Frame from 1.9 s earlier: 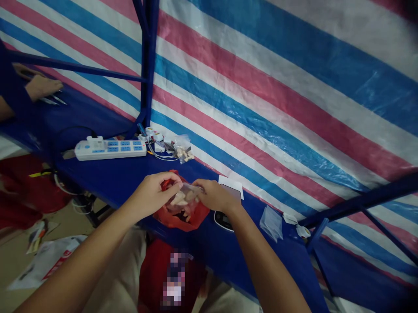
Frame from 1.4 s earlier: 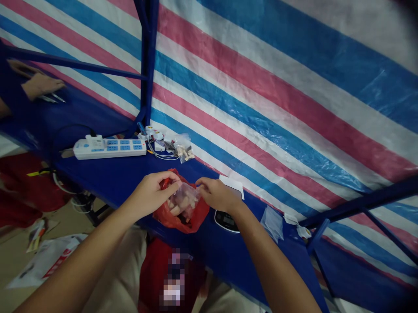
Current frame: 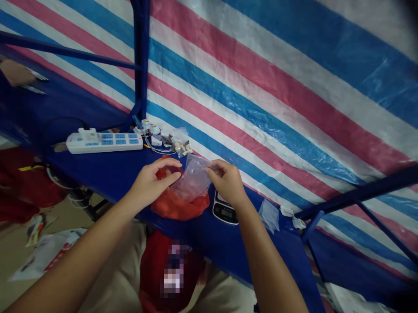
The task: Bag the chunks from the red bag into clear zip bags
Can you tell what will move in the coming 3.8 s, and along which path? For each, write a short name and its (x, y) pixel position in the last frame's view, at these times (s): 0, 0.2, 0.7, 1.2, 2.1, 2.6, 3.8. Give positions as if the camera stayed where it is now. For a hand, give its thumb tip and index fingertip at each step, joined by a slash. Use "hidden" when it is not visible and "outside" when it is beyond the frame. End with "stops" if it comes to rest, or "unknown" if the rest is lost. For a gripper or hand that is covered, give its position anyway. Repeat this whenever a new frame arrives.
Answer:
clear zip bag: (193, 179) (215, 173) (263, 225) (259, 243) (251, 247) (241, 254) (253, 248)
left hand: (181, 173)/(180, 167) (175, 174)/(173, 164) (171, 201)/(169, 181) (254, 269)/(261, 249) (233, 271)/(244, 249) (213, 261)/(231, 254) (254, 290)/(264, 272)
right hand: (204, 171)/(203, 171) (235, 165)/(235, 166) (277, 220)/(277, 221) (280, 247)/(278, 247) (277, 248)/(278, 245) (251, 243)/(255, 257) (264, 255)/(259, 240)

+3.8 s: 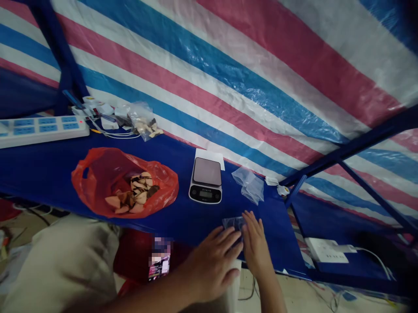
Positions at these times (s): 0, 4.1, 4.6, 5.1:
clear zip bag: (233, 226) (256, 187) (268, 189) (262, 187)
right hand: (245, 230)/(241, 216) (248, 196)/(254, 192) stops

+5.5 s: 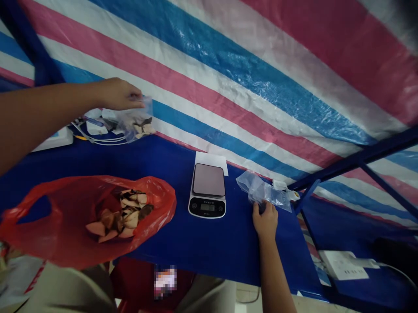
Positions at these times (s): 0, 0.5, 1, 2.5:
clear zip bag: (273, 197) (276, 203) (284, 208) (284, 208)
clear zip bag with chunks: (137, 120) (194, 127) (234, 228) (83, 215)
left hand: (144, 106)/(138, 102) (220, 85)/(195, 80) (255, 215)/(235, 218) (27, 223)/(50, 183)
right hand: (256, 204)/(261, 200) (261, 206)/(262, 203) (274, 249)/(232, 222) (76, 215)/(69, 182)

